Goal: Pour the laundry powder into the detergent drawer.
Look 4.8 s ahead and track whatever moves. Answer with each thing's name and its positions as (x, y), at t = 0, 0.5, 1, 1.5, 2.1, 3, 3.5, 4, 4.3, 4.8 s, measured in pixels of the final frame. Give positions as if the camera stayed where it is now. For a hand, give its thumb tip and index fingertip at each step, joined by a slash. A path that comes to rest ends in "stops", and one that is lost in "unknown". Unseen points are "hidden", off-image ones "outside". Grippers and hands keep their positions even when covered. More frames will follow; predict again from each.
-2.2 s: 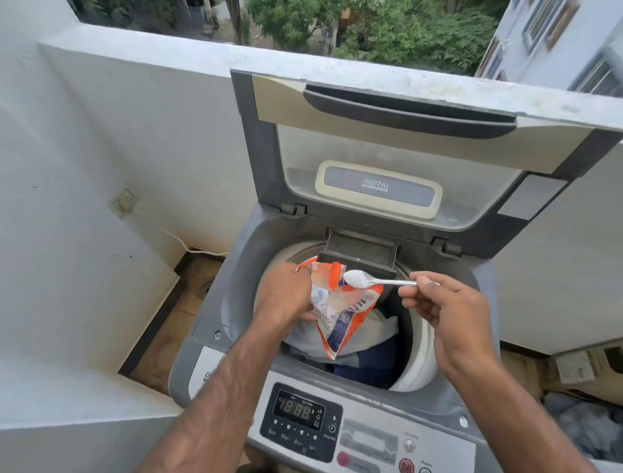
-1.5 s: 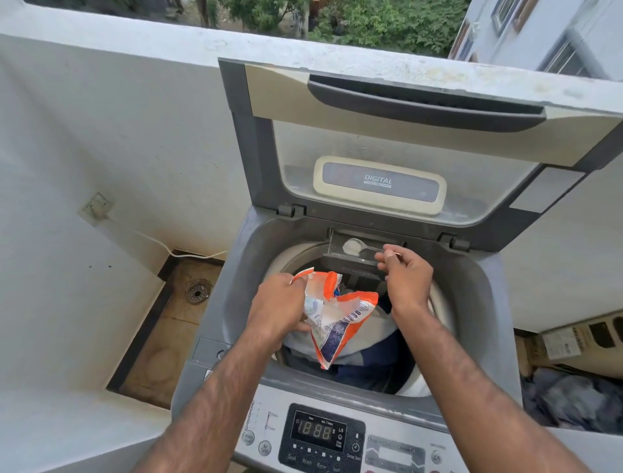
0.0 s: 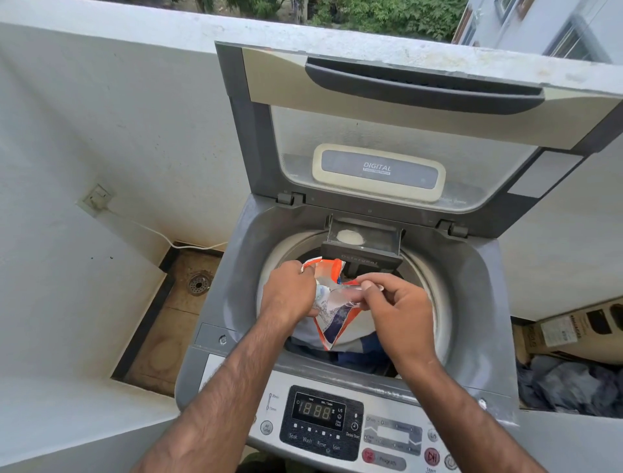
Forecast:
orange and white laundry powder packet: (334, 302) (342, 299) (333, 300) (339, 297) (375, 314) (533, 431) outside hidden hidden hidden
small white spoon: (350, 287) (365, 255) (364, 231) (374, 254) hidden hidden hidden hidden hidden hidden
left hand: (308, 267)/(312, 285) (310, 265)/(315, 281) (303, 266)/(306, 279) (308, 263)/(312, 282) (347, 275)/(355, 293) (533, 365)/(514, 395) outside unknown
right hand: (369, 285)/(356, 282) (403, 260)/(394, 255) (380, 238)/(377, 230) (409, 237)/(400, 238) (389, 303)/(392, 282) (541, 394)/(551, 380) outside unknown

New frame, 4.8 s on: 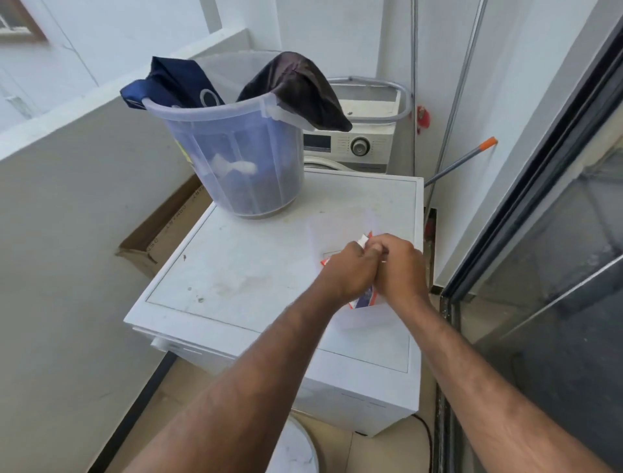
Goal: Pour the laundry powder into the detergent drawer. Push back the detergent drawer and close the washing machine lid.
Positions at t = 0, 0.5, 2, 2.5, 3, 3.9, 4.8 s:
orange and white laundry powder packet: (359, 276) (331, 268) hidden hidden hidden hidden hidden
left hand: (374, 243)/(369, 264) (311, 268)/(299, 249) unknown
right hand: (377, 255)/(366, 258) (325, 272)/(323, 237) outside outside outside outside unknown

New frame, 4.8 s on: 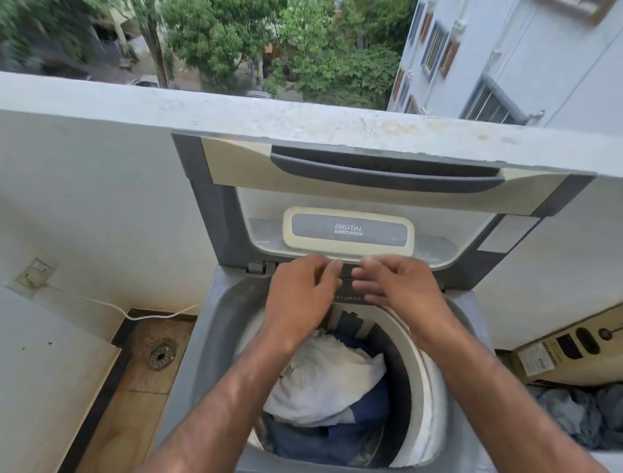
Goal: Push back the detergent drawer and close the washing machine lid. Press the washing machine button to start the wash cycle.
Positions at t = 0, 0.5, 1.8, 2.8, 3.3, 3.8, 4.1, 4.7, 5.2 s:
folding washing machine lid with window: (362, 210) (366, 210) (370, 229) (354, 353) (344, 365) stops
left hand: (337, 258)/(339, 274) (361, 187)/(351, 164) (378, 195)/(351, 201) (359, 379)/(335, 393) (342, 424)/(322, 442) (339, 425)/(321, 444) (339, 433)/(317, 451) outside/(270, 440) outside/(259, 439)
right hand: (366, 257)/(358, 262) (392, 193)/(401, 166) (399, 196)/(411, 213) (366, 376)/(375, 407) (352, 422)/(365, 452) (349, 426)/(353, 443) (410, 463)/(402, 441) outside outside

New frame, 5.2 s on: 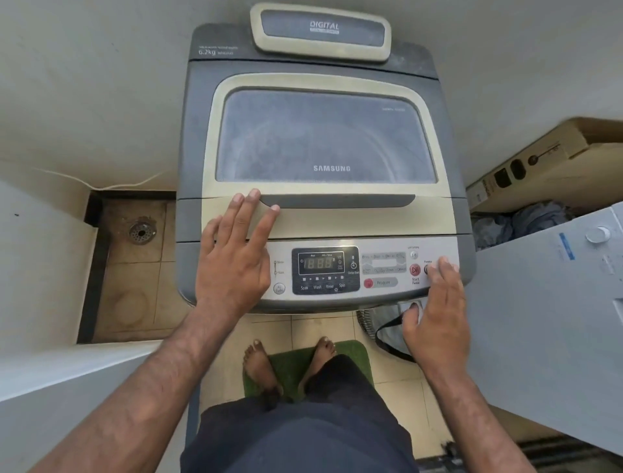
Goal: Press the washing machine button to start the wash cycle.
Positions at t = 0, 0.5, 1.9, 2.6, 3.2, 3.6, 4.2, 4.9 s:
right hand: (420, 310)/(434, 269) (421, 308)/(435, 267) (383, 339)/(379, 285) (377, 342)/(370, 288) (378, 335)/(370, 279) (377, 329)/(370, 276) (375, 329)/(374, 271) (377, 355)/(365, 303)

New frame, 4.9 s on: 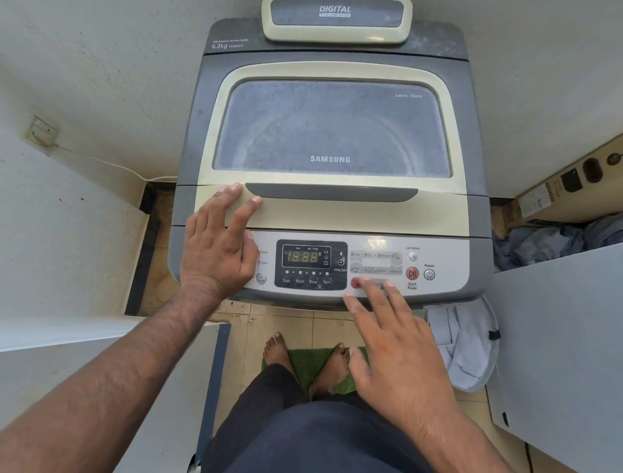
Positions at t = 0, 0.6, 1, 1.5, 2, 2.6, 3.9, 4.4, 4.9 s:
right hand: (354, 360)/(351, 304) (349, 353)/(343, 311) (389, 341)/(381, 295) (398, 332)/(395, 286) (393, 328)/(391, 286) (387, 333)/(389, 304) (375, 326)/(378, 299) (371, 308)/(385, 299) unknown

